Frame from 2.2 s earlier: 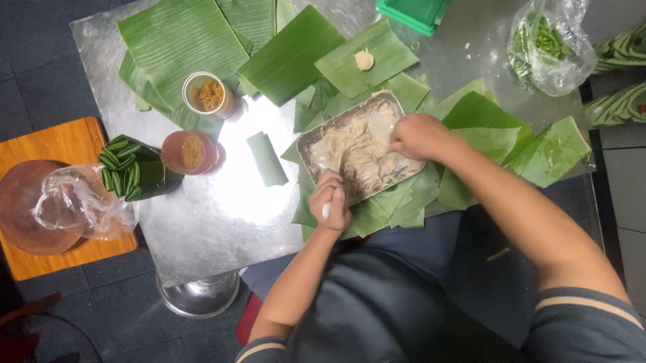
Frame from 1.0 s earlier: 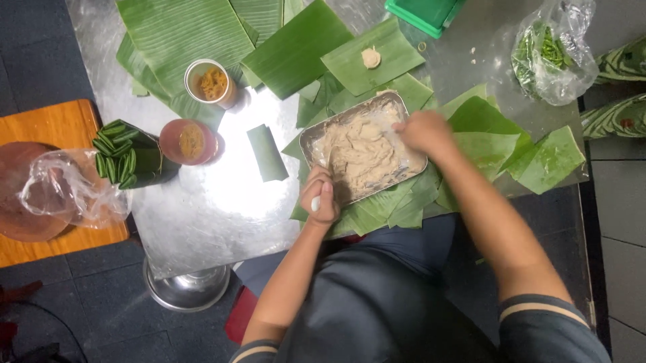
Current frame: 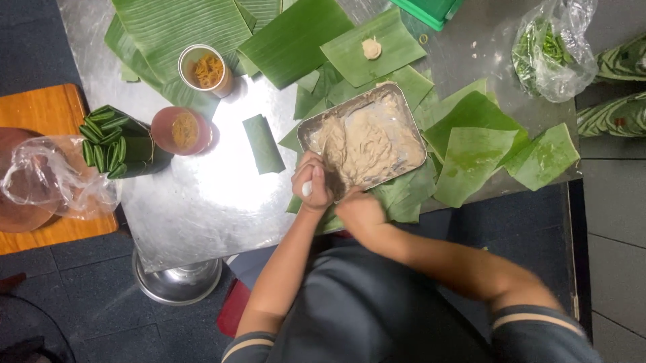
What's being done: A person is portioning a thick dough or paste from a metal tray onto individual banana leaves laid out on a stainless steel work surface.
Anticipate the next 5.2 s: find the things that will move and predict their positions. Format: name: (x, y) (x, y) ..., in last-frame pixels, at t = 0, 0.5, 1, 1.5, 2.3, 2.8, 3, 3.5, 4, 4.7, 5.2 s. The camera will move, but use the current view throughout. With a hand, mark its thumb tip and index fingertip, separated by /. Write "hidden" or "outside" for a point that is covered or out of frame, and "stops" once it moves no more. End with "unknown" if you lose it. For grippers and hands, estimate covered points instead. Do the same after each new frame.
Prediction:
white plastic rice paddle: (318, 164) (316, 157) (311, 157) (303, 159) (313, 160) (321, 155) (318, 155) (361, 197) (353, 192) (351, 196) (348, 195)
small metal spoon: (341, 186) (357, 181) (376, 175) (346, 168) (368, 163) (355, 174) (364, 174) (386, 174) (377, 162) (393, 170) (389, 172)
left hand: (316, 165)/(325, 183) (316, 154)/(324, 174) (310, 148)/(318, 171) (279, 144)/(292, 165) (277, 150)/(295, 169) (286, 147)/(302, 167) (286, 151)/(300, 172) (380, 233)/(383, 227) (366, 239)/(368, 238) (360, 245)/(368, 242) (367, 238)/(372, 240)
right hand: (351, 200)/(359, 190) (379, 163)/(384, 165) (388, 183)/(392, 183) (357, 187)/(356, 185) (375, 181)/(378, 185) (367, 195)/(368, 203) (382, 183)/(383, 186) (408, 176)/(401, 174) (400, 169)/(388, 165) (409, 183)/(406, 182) (405, 182)/(395, 180)

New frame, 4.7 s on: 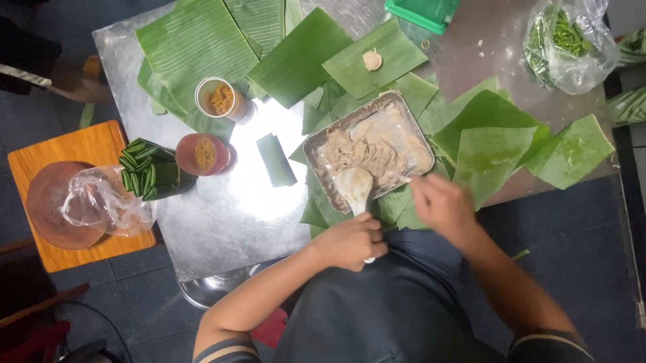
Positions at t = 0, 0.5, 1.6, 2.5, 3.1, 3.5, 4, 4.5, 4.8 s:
white plastic rice paddle: (358, 205) (353, 205) (321, 162) (369, 183) (337, 187) (320, 170) (311, 170) (335, 168) (310, 178)
small metal spoon: (400, 177) (394, 180) (419, 160) (389, 163) (400, 141) (368, 158) (370, 164) (365, 177) (385, 174)
left hand: (369, 253)/(377, 250) (373, 246)/(378, 248) (329, 163)/(336, 165) (371, 201)/(380, 199) (333, 205)/(345, 203) (312, 167)/(322, 171) (288, 162)/(303, 167) (337, 177)/(346, 177) (296, 176)/(309, 186)
right hand: (416, 189)/(413, 189) (410, 189)/(401, 188) (435, 160)/(434, 166) (391, 170)/(398, 178) (407, 150)/(411, 153) (378, 169)/(372, 167) (382, 186)/(379, 180) (376, 186)/(385, 198) (401, 181)/(393, 184)

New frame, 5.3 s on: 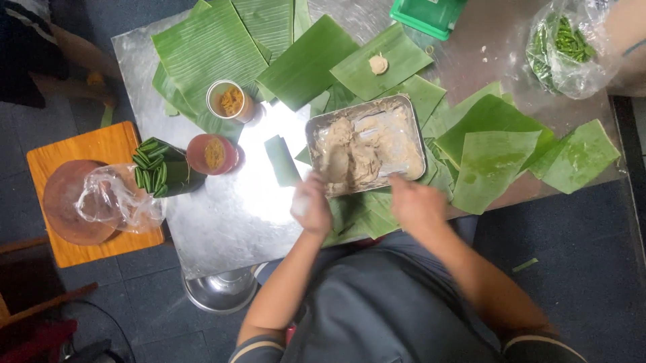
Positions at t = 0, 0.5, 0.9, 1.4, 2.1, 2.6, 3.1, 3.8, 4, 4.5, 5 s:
metal tray of beige paste: (365, 145) (365, 145) (365, 145) (365, 145) (363, 168) (365, 161) stops
white plastic rice paddle: (322, 179) (357, 201) (360, 205) (319, 191) (305, 173) (329, 176) (331, 201) (312, 186) (312, 181) (342, 191) (318, 179)
small metal spoon: (387, 175) (380, 163) (379, 164) (409, 158) (387, 174) (373, 184) (378, 187) (387, 190) (390, 191) (401, 156) (379, 181)
left hand: (300, 185)/(313, 193) (376, 252)/(377, 244) (376, 259)/(380, 250) (333, 235)/(334, 238) (313, 170)/(318, 175) (333, 194)/(339, 195) (337, 220)/(340, 219) (317, 191)/(322, 193) (313, 190)/(320, 193) (349, 212)/(353, 211) (320, 184)/(323, 186)
right hand: (396, 189)/(390, 179) (406, 172)/(396, 167) (395, 183)/(388, 175) (416, 171)/(414, 167) (403, 190)/(401, 192) (387, 195)/(378, 193) (439, 179)/(438, 179) (390, 219)/(386, 215) (396, 209)/(395, 200) (407, 167)/(409, 172) (390, 195)/(391, 197)

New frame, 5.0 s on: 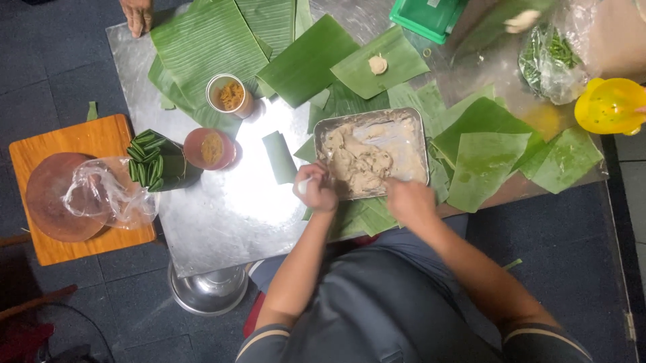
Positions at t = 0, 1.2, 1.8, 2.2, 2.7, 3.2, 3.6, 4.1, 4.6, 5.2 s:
white plastic rice paddle: (318, 171) (322, 171) (323, 163) (315, 182) (328, 191) (321, 186) (309, 176) (307, 172) (307, 173) (303, 157)
small metal spoon: (378, 175) (413, 146) (403, 154) (384, 153) (374, 145) (352, 150) (354, 161) (376, 157) (408, 131) (357, 138)
left hand: (320, 177)/(323, 179) (329, 174)/(333, 182) (325, 170)/(329, 175) (319, 201)/(326, 204) (343, 220)/(349, 224) (333, 210)/(338, 215) (313, 181)/(319, 187) (312, 178)/(317, 184) (313, 177)/(317, 182) (309, 158)/(313, 160)
right hand: (388, 189)/(388, 192) (423, 147)/(439, 146) (412, 160)/(420, 159) (388, 152)/(404, 150) (372, 145)/(395, 134) (347, 152)/(368, 146) (361, 165)/(377, 162) (377, 164)/(394, 157) (413, 127)/(429, 122) (351, 134)/(362, 122)

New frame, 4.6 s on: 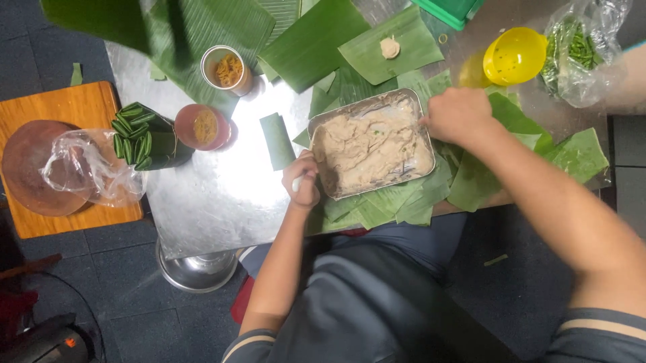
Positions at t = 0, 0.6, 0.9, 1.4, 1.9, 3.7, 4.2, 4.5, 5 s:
white plastic rice paddle: (307, 165) (304, 148) (300, 148) (297, 155) stops
small metal spoon: (416, 127) (361, 129) (354, 130) (346, 141) hidden hidden hidden hidden hidden
left hand: (313, 170)/(317, 175) (310, 149)/(314, 152) (302, 149)/(308, 151) (299, 153)/(304, 157) (301, 156)/(305, 160) stops
right hand: (422, 124)/(439, 119) (355, 125)/(368, 113) (363, 126)/(386, 123) (352, 137)/(371, 133) (432, 136)/(453, 146) (405, 156)/(402, 159) (377, 191)/(378, 189) (419, 152)/(409, 152) (401, 143)/(414, 147)

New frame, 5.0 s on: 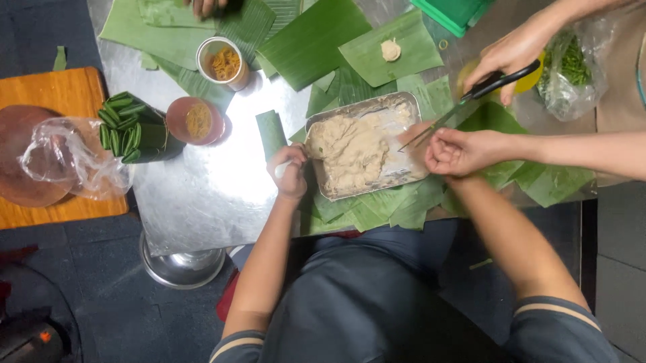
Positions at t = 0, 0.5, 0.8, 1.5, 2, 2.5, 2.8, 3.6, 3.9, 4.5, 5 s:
metal tray of beige paste: (366, 146) (366, 146) (366, 146) (366, 146) (366, 146) (367, 133) stops
small metal spoon: hidden (355, 157) (412, 157) (390, 135) (399, 132) (406, 115) (398, 119) (379, 131) (368, 162) (402, 126) (406, 130)
right hand: (401, 145)/(414, 150) (358, 157)/(366, 157) (415, 160)/(429, 163) (397, 140)/(415, 135) (407, 135)/(425, 131) (421, 111)/(428, 113) (366, 107)/(374, 114) (381, 130)/(399, 136) (372, 163)/(392, 163) (414, 139)/(415, 128) (379, 152)/(381, 153)

